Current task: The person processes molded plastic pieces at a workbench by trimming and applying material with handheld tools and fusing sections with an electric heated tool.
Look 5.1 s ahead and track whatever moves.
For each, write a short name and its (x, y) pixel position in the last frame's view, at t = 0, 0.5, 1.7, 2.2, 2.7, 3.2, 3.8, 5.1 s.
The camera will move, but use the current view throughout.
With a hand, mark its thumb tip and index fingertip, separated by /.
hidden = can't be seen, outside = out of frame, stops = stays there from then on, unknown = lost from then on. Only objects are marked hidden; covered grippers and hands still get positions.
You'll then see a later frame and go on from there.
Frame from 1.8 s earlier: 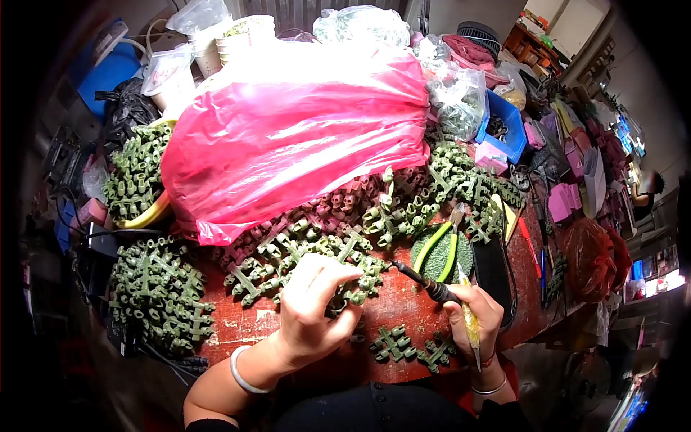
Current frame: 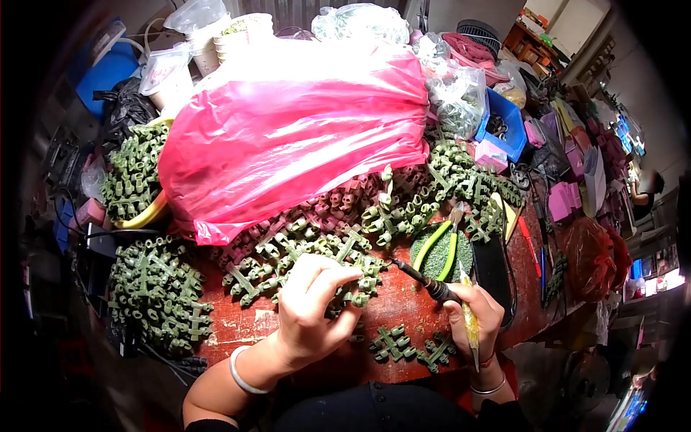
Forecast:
black electric soldering iron: (430, 284) (435, 283) (431, 285) (431, 284) (431, 283) (432, 284) (558, 206) (531, 197)
yellow double-ended carving tool: (470, 321) (474, 320) (470, 321) (470, 321) (471, 320) (471, 320) (561, 258) (438, 313)
right hand: (441, 301)/(449, 287) (445, 300)/(454, 286) (441, 302)/(449, 287) (442, 301)/(450, 285) (442, 301)/(451, 286) (443, 301)/(451, 286) (553, 231)/(554, 225) (397, 307)/(392, 285)

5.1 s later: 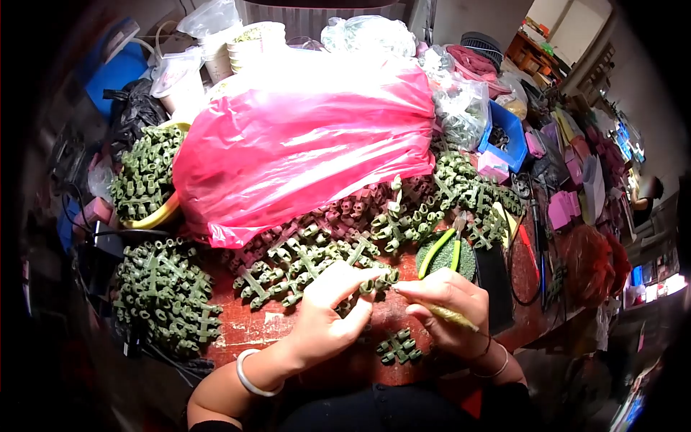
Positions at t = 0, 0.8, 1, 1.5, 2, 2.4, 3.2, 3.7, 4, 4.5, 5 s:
yellow double-ended carving tool: (445, 313) (451, 310) (451, 312) (451, 305) (449, 312) (461, 305) (453, 280) (450, 294) (458, 297) (438, 306) (439, 309)
green molded plastic branch piece: (367, 287) (370, 286) (372, 287) (370, 285) (371, 284) (373, 287) (387, 307) (384, 308) (384, 308) (371, 281) (376, 291)
left hand: (369, 295)/(384, 270) (367, 295)/(385, 270) (365, 303)/(388, 270) (363, 299)/(385, 267) (369, 294)/(382, 272) (373, 293)/(382, 274) (380, 314)/(395, 295) (389, 316)/(401, 298) (388, 314)/(398, 297) (371, 286)/(375, 275) (381, 304)/(387, 284)
right hand: (406, 308)/(403, 287) (412, 305)/(414, 283) (415, 305)/(416, 282) (420, 306)/(418, 284) (410, 312)/(410, 288) (422, 300)/(423, 277) (432, 292)/(417, 283) (419, 307)/(414, 290) (419, 295)/(419, 278) (403, 307)/(410, 286) (410, 301)/(412, 286)

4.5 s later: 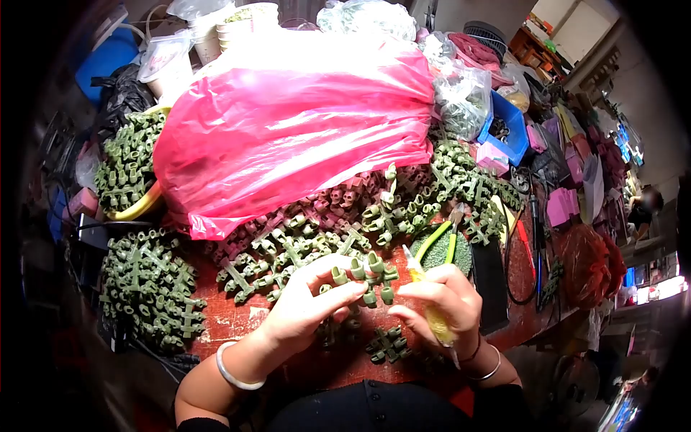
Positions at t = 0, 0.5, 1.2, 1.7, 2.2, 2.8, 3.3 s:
yellow double-ended carving tool: (432, 308) (432, 310) (449, 296) (452, 307) (451, 305) (461, 286) (457, 294)
green molded plastic branch piece: (361, 279) (366, 288) (366, 278) (371, 289) (375, 293) (373, 290) (366, 277)
left hand: (361, 283)/(365, 272) (370, 303)/(378, 281) (364, 298)/(371, 280) (363, 303)/(381, 273) (365, 310)/(385, 275) (364, 308)/(382, 273) (360, 286)/(364, 278)
right hand: (394, 306)/(403, 285) (402, 300)/(405, 284) (417, 287)/(424, 260) (416, 309)/(411, 292) (418, 306)/(408, 295) (433, 293)/(420, 293) (425, 302)/(413, 296)

